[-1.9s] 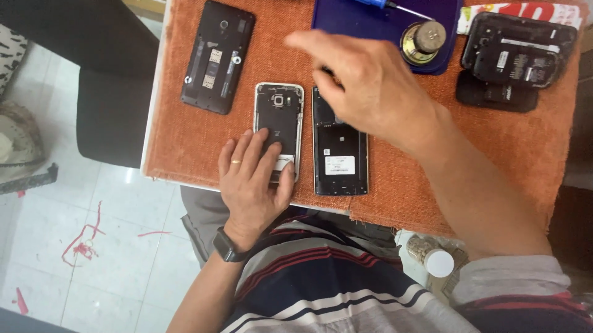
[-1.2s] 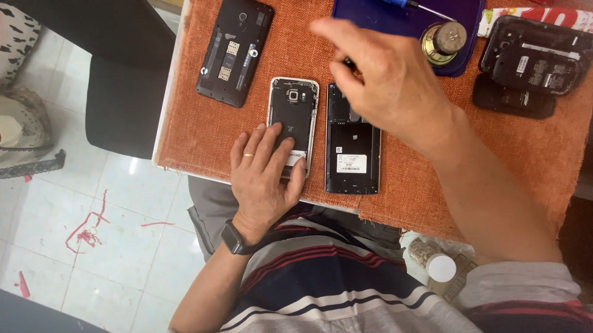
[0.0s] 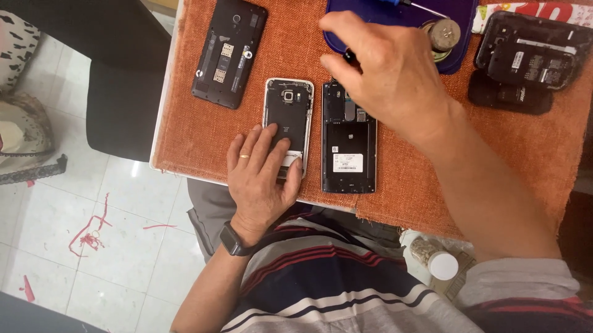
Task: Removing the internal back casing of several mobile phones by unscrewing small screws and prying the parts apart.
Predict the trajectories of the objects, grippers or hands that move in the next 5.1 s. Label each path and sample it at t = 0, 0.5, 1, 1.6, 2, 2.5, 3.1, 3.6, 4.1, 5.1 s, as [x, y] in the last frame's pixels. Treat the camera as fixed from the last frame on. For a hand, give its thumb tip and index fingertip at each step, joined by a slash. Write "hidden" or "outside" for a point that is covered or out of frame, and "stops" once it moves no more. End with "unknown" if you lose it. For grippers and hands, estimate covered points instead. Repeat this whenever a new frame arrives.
black precision screwdriver: [352, 57] hidden hidden [339, 61] [347, 53] [340, 62] [338, 62] [341, 58] [347, 53] [331, 64]
left hand: [298, 157]/[288, 143] [298, 157]/[291, 144] [298, 156]/[290, 144] [296, 156]/[288, 142] [295, 155]/[288, 141] [314, 157]/[290, 131] [297, 147]/[277, 129] [282, 140]/[273, 133] [281, 141]/[273, 135] [288, 142]/[273, 135]
right hand: [330, 52]/[324, 27] [332, 64]/[300, 34] [322, 50]/[312, 63] [325, 58]/[307, 30] [327, 52]/[321, 30] [334, 59]/[303, 31] [331, 62]/[297, 26] [344, 58]/[301, 19] [346, 50]/[304, 13] [326, 60]/[293, 30]

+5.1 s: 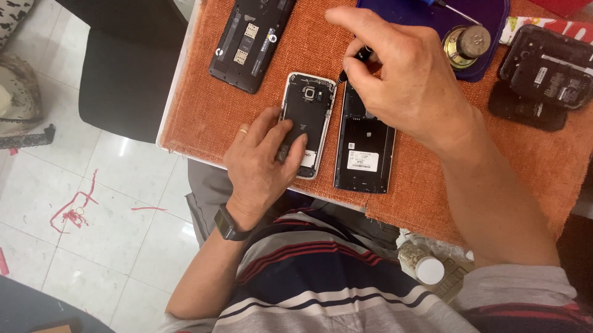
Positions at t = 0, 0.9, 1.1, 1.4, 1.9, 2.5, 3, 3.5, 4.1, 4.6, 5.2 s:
black precision screwdriver: [364, 56] [357, 60] [357, 64] [356, 65] [353, 70] [354, 71] [354, 72] [348, 73] [351, 73] [350, 74] [357, 67]
left hand: [304, 133]/[289, 124] [303, 133]/[289, 124] [302, 132]/[289, 124] [303, 132]/[290, 124] [302, 132]/[289, 124] [302, 132]/[290, 124] [318, 157]/[309, 127] stops
right hand: [358, 51]/[330, 15] [343, 62]/[326, 21] [337, 60]/[327, 28] [331, 64]/[326, 27] [338, 63]/[321, 34] [331, 66]/[325, 30] [334, 62]/[326, 37] [343, 64]/[313, 35] [337, 66]/[322, 37] [336, 65]/[320, 39] [341, 61]/[326, 32]

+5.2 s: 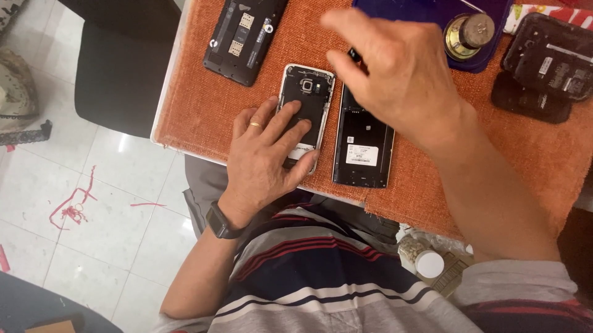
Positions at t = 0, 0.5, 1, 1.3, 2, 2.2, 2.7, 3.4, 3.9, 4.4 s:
black precision screwdriver: [356, 56] [351, 63] [351, 62] [351, 61] [357, 54] [345, 66] [360, 49] [349, 65] [351, 63] [362, 56]
right hand: [339, 50]/[323, 19] [336, 59]/[315, 19] [338, 54]/[319, 24] [343, 57]/[314, 28] [333, 49]/[327, 18] [339, 58]/[307, 28] [340, 45]/[325, 16] [337, 55]/[313, 27] [342, 55]/[315, 28] [336, 49]/[343, 44]

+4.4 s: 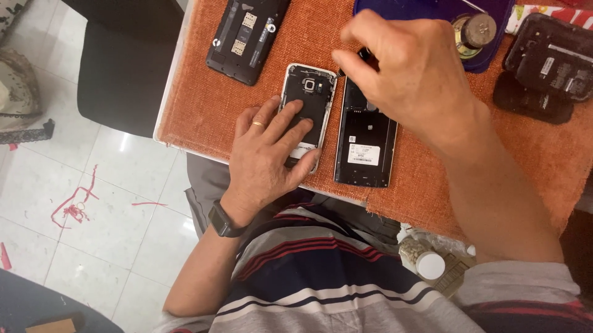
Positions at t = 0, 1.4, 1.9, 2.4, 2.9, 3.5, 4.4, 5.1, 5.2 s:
black precision screwdriver: [365, 55] [360, 50] [359, 57] [349, 64] [363, 52] [357, 58] [354, 58] [352, 44] [350, 42]
right hand: [339, 48]/[346, 43] [345, 51]/[324, 15] [336, 52]/[331, 26] [341, 56]/[314, 27] [335, 48]/[333, 20] [340, 50]/[323, 22] [342, 53]/[320, 19] [327, 41]/[334, 21] [342, 42]/[322, 8]

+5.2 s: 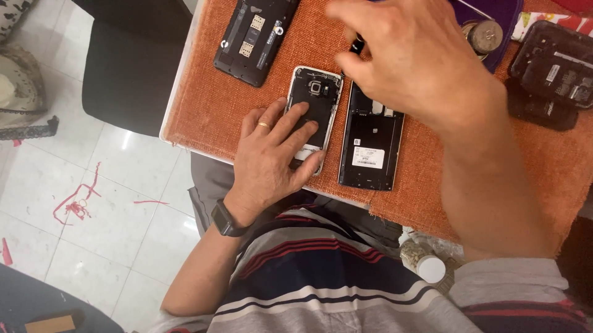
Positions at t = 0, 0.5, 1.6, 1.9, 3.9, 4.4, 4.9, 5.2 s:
black precision screwdriver: [358, 46] [365, 53] [366, 55] [364, 54] [363, 50] [366, 54] [367, 44] [363, 54]
right hand: [350, 46]/[330, 13] [337, 52]/[336, 23] [338, 55]/[332, 24] [339, 53]/[329, 20] [349, 40]/[337, 24] [359, 46]/[333, 21] [367, 44]/[326, 15] [350, 54]/[326, 21]

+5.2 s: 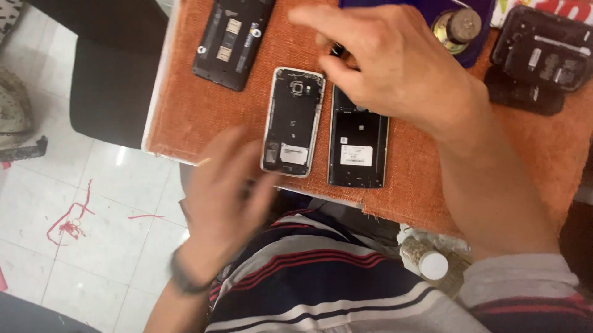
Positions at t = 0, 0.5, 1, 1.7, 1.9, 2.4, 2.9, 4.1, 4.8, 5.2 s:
black precision screwdriver: [338, 51] [343, 50] [343, 51] [340, 51] [341, 51] [393, 37] [364, 44] [329, 51] [310, 48] [308, 40]
left hand: [272, 175]/[258, 147] [323, 171]/[305, 136] [318, 161]/[302, 139] [317, 160]/[302, 139] [323, 157]/[306, 137] [327, 147]/[313, 129] [319, 144]/[309, 137] [316, 144]/[308, 140] stops
right hand: [326, 52]/[298, 20] [324, 52]/[306, 12] [319, 50]/[306, 15] [320, 50]/[298, 15] [317, 50]/[298, 16] [374, 25]/outside [350, 31]/outside [308, 42]/[299, 11] [305, 46]/[266, 9] [283, 38]/[264, 4]

